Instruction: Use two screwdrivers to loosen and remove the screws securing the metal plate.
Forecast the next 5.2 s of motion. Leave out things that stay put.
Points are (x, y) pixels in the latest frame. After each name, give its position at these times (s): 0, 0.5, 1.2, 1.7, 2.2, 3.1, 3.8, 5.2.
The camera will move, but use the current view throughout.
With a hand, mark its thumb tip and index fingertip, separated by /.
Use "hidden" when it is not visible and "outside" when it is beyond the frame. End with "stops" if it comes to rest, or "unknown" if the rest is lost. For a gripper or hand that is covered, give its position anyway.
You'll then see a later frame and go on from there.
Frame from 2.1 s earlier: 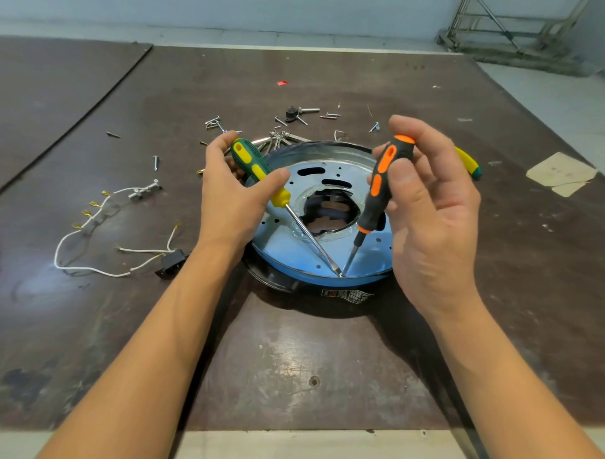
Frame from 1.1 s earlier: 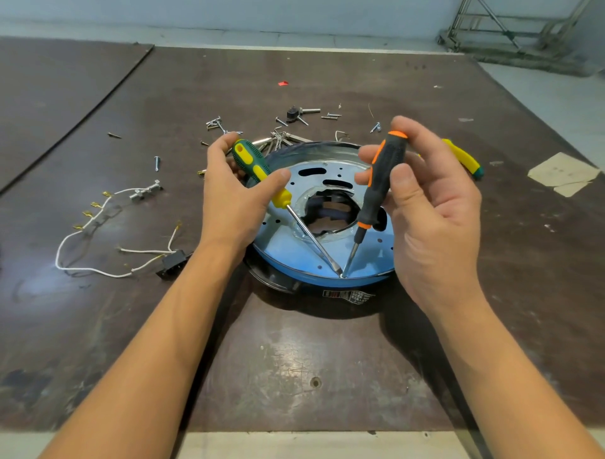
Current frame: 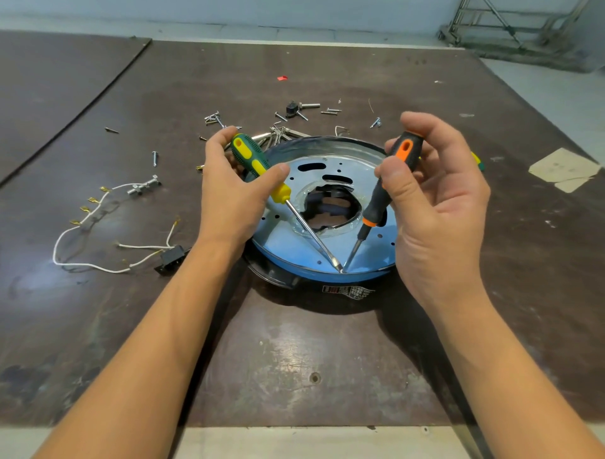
right hand: (380, 161)/(397, 124) (391, 159)/(398, 122) (399, 158)/(396, 123) (397, 163)/(391, 122) (374, 161)/(393, 123) (396, 158)/(396, 124) (402, 160)/(396, 126) (405, 160)/(394, 125)

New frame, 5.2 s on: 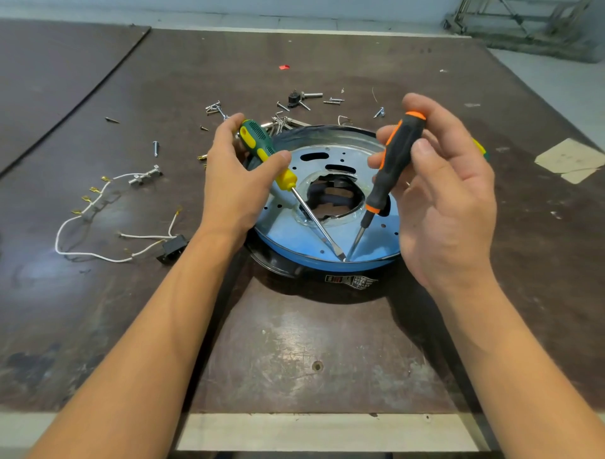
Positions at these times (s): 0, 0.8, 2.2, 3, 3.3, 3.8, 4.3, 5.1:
right hand: (411, 147)/(400, 111) (400, 146)/(403, 110) (394, 138)/(402, 108) (397, 138)/(400, 110) (380, 145)/(393, 105) (387, 140)/(395, 109) (387, 157)/(395, 109) (392, 149)/(406, 115)

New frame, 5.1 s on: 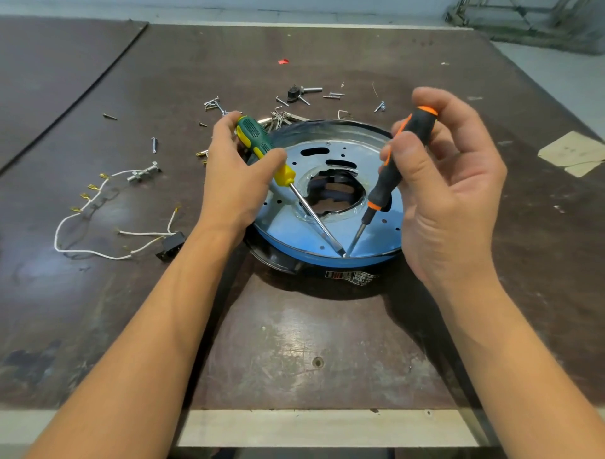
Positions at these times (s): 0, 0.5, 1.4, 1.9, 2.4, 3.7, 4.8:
green and yellow screwdriver: (281, 170) (282, 171) (282, 165) (282, 169) (283, 169) (281, 174) (262, 168)
black and orange screwdriver: (390, 174) (391, 174) (380, 172) (424, 159) (365, 219) (397, 229) (524, 197)
small silver screw: (346, 256) (346, 256) (346, 256) (346, 256) (339, 254) (343, 261) (457, 225)
left hand: (283, 153)/(242, 114) (286, 152)/(243, 114) (288, 138)/(235, 90) (288, 145)/(235, 96) (288, 143)/(231, 91) (286, 149)/(228, 97) (270, 139)/(183, 82)
right hand: (392, 142)/(407, 107) (408, 139)/(406, 101) (389, 144)/(400, 94) (443, 129)/(462, 85) (324, 249)/(380, 241) (343, 251)/(352, 242) (456, 209)/(454, 215)

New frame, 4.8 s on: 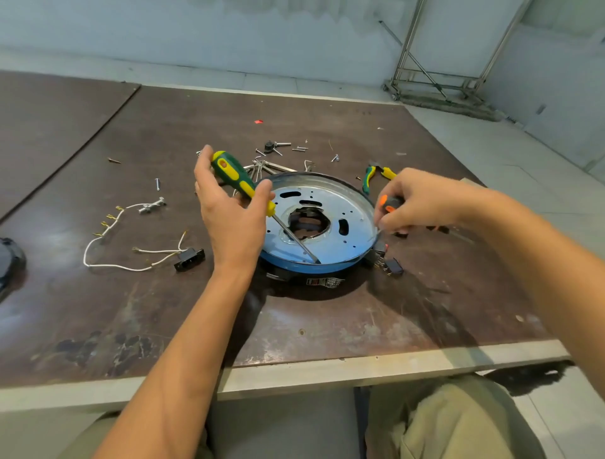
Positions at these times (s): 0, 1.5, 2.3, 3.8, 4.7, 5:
green and yellow screwdriver: (262, 200) (270, 198) (275, 199) stops
black and orange screwdriver: (416, 215) (374, 233) (370, 209) (352, 201) stops
round appliance base with metal plate: (308, 226) (279, 236) stops
small silver screw: (379, 230) (323, 173) stops
left hand: (268, 182)/(214, 147) (286, 186)/(232, 151) (288, 188)/(237, 152) (290, 194)/(247, 158) (290, 193)/(245, 157) (286, 193)/(241, 156)
right hand: (382, 224)/(381, 227) (346, 218)/(354, 217) (368, 181)/(377, 174) (362, 173)/(351, 158) (365, 171)/(355, 160) (367, 171)/(359, 158)

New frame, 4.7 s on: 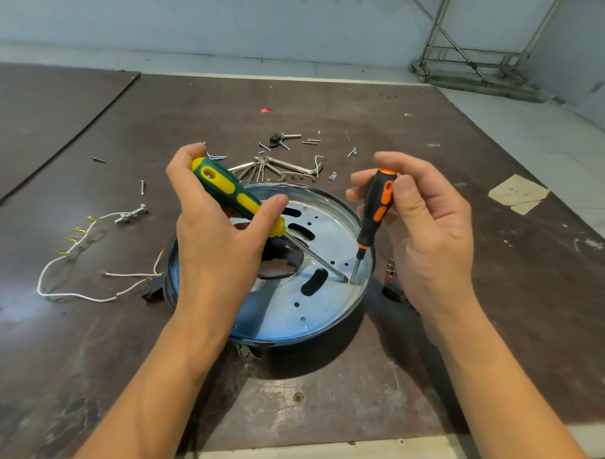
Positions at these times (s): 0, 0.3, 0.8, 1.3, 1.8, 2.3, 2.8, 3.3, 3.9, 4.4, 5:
black and orange screwdriver: (372, 220) (372, 217) (372, 222) (375, 220) (380, 220) (379, 220) (378, 217) (376, 219) (383, 224) (378, 217) (379, 217)
right hand: (391, 179)/(376, 162) (393, 179)/(382, 159) (378, 184)/(377, 163) (400, 180)/(381, 162) (391, 178)/(384, 162) (376, 185)/(384, 158) (390, 186)/(386, 161) (396, 179)/(383, 163) (386, 180)/(394, 165) (399, 183)/(387, 160) (391, 182)/(386, 158)

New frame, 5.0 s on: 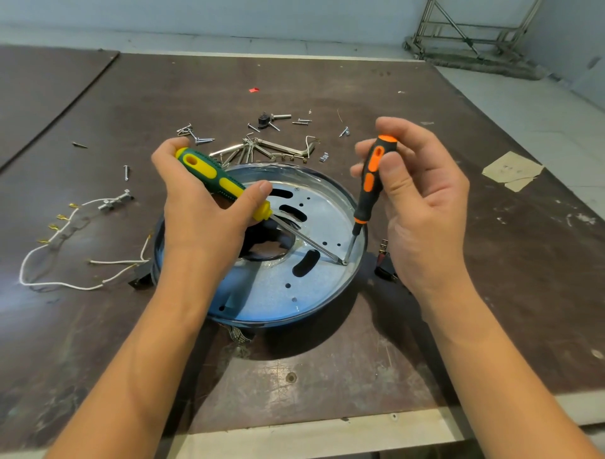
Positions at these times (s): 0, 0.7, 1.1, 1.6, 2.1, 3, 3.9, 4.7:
right hand: (382, 156)/(376, 130) (369, 154)/(379, 130) (387, 150)/(381, 124) (387, 147)/(377, 129) (375, 157)/(376, 125) (388, 155)/(375, 131) (369, 160)/(365, 126) (384, 155)/(380, 128)

